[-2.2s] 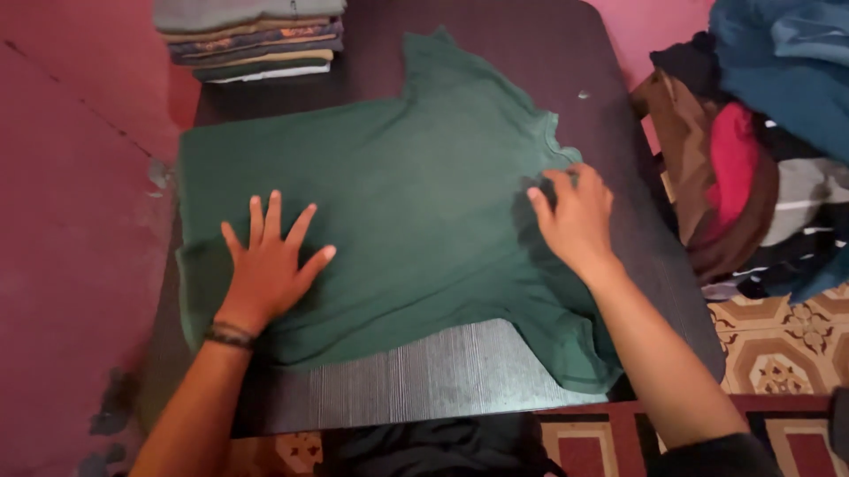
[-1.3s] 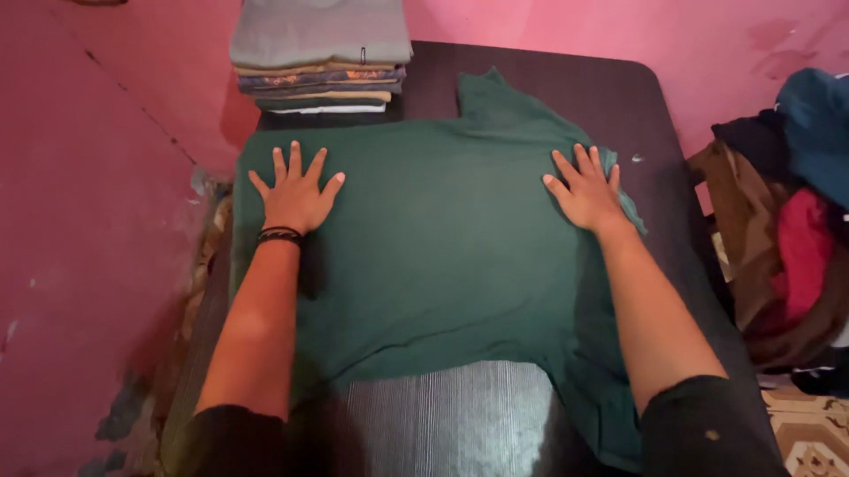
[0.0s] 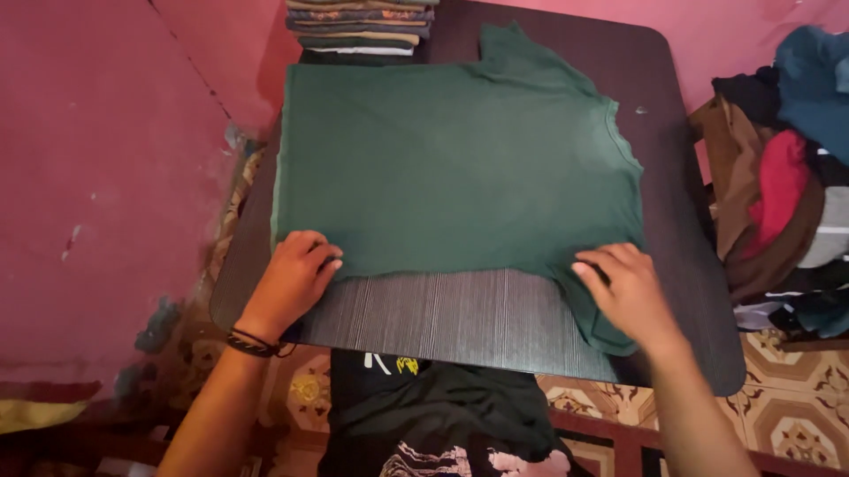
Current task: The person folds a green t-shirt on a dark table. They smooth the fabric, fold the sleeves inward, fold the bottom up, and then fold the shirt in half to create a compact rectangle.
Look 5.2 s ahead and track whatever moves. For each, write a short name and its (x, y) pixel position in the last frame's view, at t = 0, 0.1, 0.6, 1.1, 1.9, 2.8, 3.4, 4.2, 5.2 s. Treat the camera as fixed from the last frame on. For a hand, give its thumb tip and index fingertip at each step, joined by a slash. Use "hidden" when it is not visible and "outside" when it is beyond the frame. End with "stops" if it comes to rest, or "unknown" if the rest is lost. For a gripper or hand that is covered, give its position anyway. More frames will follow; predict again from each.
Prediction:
left hand: (336, 264)/(334, 255) (338, 262)/(334, 257) (330, 240)/(329, 238) (326, 232)/(312, 240) (307, 252)/(309, 243) (299, 225)/(287, 215) (302, 230)/(292, 227) (288, 230)/(277, 218) (302, 266)/(315, 248)
right hand: (578, 268)/(576, 260) (555, 266)/(556, 256) (537, 251)/(537, 246) (540, 248)/(537, 241) (539, 259)/(534, 254) (543, 261)/(529, 255) (543, 263)/(532, 260) (538, 265)/(529, 260) (498, 280)/(500, 244)

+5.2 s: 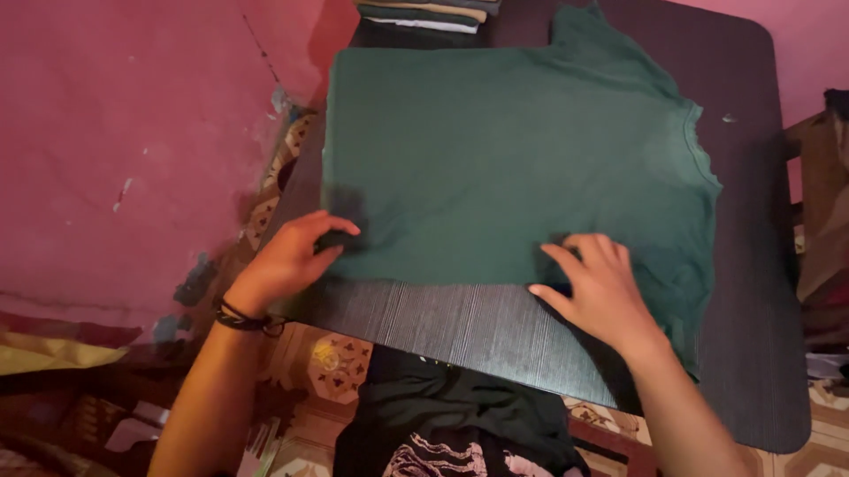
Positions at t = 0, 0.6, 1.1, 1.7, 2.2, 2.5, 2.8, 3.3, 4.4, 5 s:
green t-shirt: (517, 166) (518, 170) (515, 163) (513, 173) (510, 175) (510, 174) (510, 173) (492, 186) stops
left hand: (338, 251)/(352, 234) (340, 279)/(344, 262) (328, 233)/(331, 221) (324, 287)/(317, 280) (340, 279)/(311, 284) (311, 169)/(303, 173) (327, 122)/(309, 118) (312, 123)/(311, 127) (309, 83)/(294, 95) (291, 84)/(285, 61)
right hand: (539, 290)/(547, 251) (539, 292)/(542, 290) (550, 259)/(553, 260) (558, 290)/(550, 264) (559, 300)/(574, 292) (631, 234)/(637, 212) (635, 236)/(641, 209) (634, 243)/(640, 217) (630, 270)/(643, 230) (638, 270)/(647, 234)

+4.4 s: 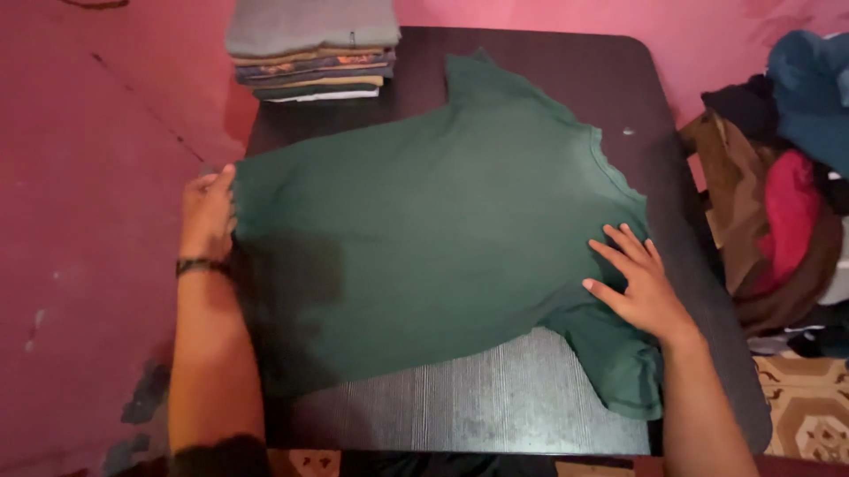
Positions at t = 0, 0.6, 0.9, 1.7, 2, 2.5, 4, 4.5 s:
left hand: (232, 167)/(221, 179) (214, 170)/(203, 149) (384, 265)/(365, 221) (488, 348)/(484, 308) (639, 410)/(615, 375) (619, 381)/(612, 378) (612, 391)/(604, 381) (612, 386)/(603, 382)
right hand: (585, 288)/(588, 247) (591, 289)/(592, 251) (590, 298)/(600, 248) (661, 364)/(660, 351) (679, 394)/(672, 373) (699, 338)/(696, 317) (685, 315)/(692, 303) (669, 399)/(687, 390)

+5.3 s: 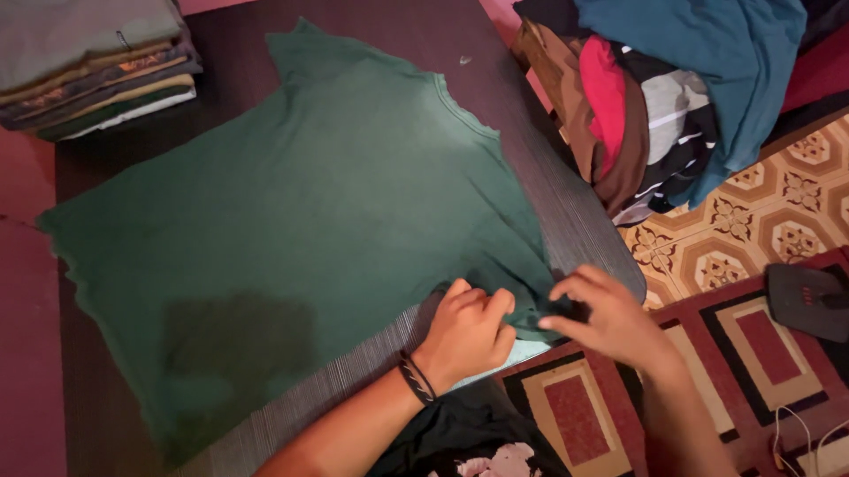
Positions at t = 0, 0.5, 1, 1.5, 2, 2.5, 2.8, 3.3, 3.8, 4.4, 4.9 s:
left hand: (502, 322)/(502, 314) (490, 323)/(486, 311) (503, 316)/(494, 318) (504, 323)/(499, 321) (499, 313)/(495, 298) (447, 343)/(453, 288) (489, 346)/(489, 315) (492, 328)/(487, 336) (484, 325)/(496, 325) (424, 243)/(400, 224) (398, 247)/(394, 231)
right hand: (546, 328)/(552, 301) (577, 311)/(560, 293) (550, 329)/(535, 296) (578, 322)/(566, 299) (569, 281)/(569, 264) (570, 260)/(577, 257) (585, 287)/(578, 279) (592, 327)/(583, 317) (563, 269)/(561, 274) (442, 193)/(437, 153) (444, 183)/(435, 173)

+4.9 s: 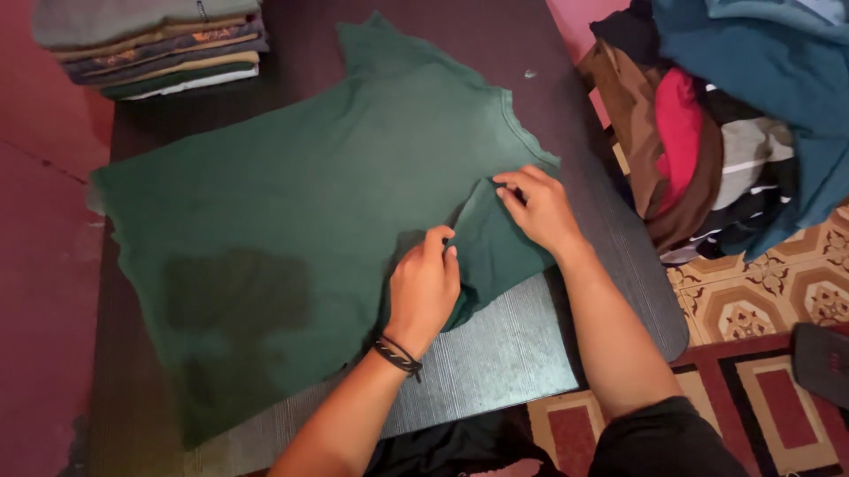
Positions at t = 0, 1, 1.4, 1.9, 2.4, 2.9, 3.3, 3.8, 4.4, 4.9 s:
green t-shirt: (345, 223) (348, 226) (358, 241) (368, 248) (369, 271) (390, 273) (384, 274) (391, 270) (377, 263) (379, 273)
left hand: (449, 251)/(448, 234) (503, 327)/(509, 278) (398, 340)/(381, 285) (332, 391)/(309, 332) (322, 327)/(301, 274) (388, 110)/(374, 99) (390, 106)/(389, 102) (396, 106)/(386, 78) (388, 82)/(385, 79) (384, 100)/(384, 88)
right hand: (501, 192)/(494, 181) (485, 204)/(481, 171) (491, 221)/(487, 188) (512, 247)/(516, 200) (495, 197)/(496, 157) (449, 99)/(450, 87) (449, 90)/(448, 75) (413, 73)/(416, 63) (435, 44)/(446, 41) (433, 34)/(433, 14)

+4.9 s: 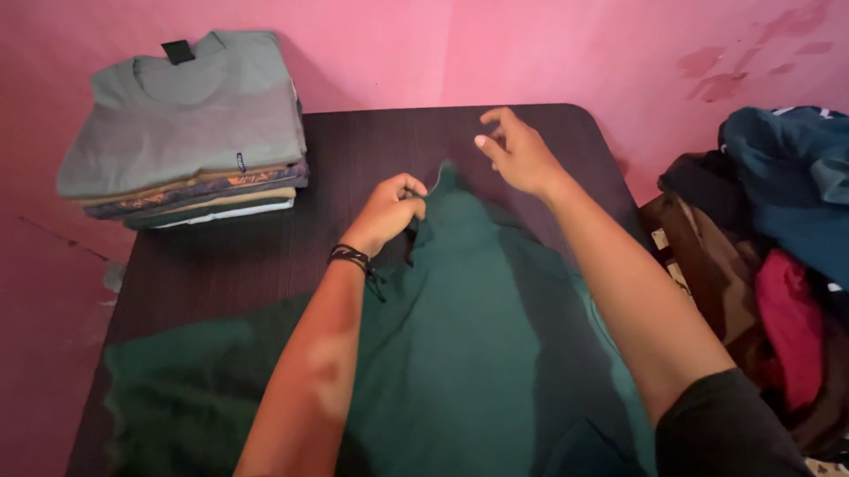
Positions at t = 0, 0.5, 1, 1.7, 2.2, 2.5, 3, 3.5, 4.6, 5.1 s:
green t-shirt: (405, 413) (403, 415) (405, 412) (405, 411) (404, 409) (404, 412) (411, 430) (427, 438) (408, 426) (403, 434)
left hand: (423, 207)/(424, 193) (405, 185)/(405, 190) (425, 194)/(424, 193) (425, 184)/(422, 181) (441, 201)/(431, 203) (438, 196)/(423, 199) (448, 238)/(441, 197) (488, 329)/(488, 314) (425, 280)/(429, 272) (417, 271)/(415, 269)
right hand: (482, 144)/(482, 123) (491, 202)/(490, 191) (452, 192)/(473, 186) (481, 163)/(460, 140) (484, 183)/(488, 171) (491, 172)/(494, 153) (521, 232)/(497, 210) (545, 287)/(531, 267) (479, 263)/(476, 243) (478, 328)/(483, 285)

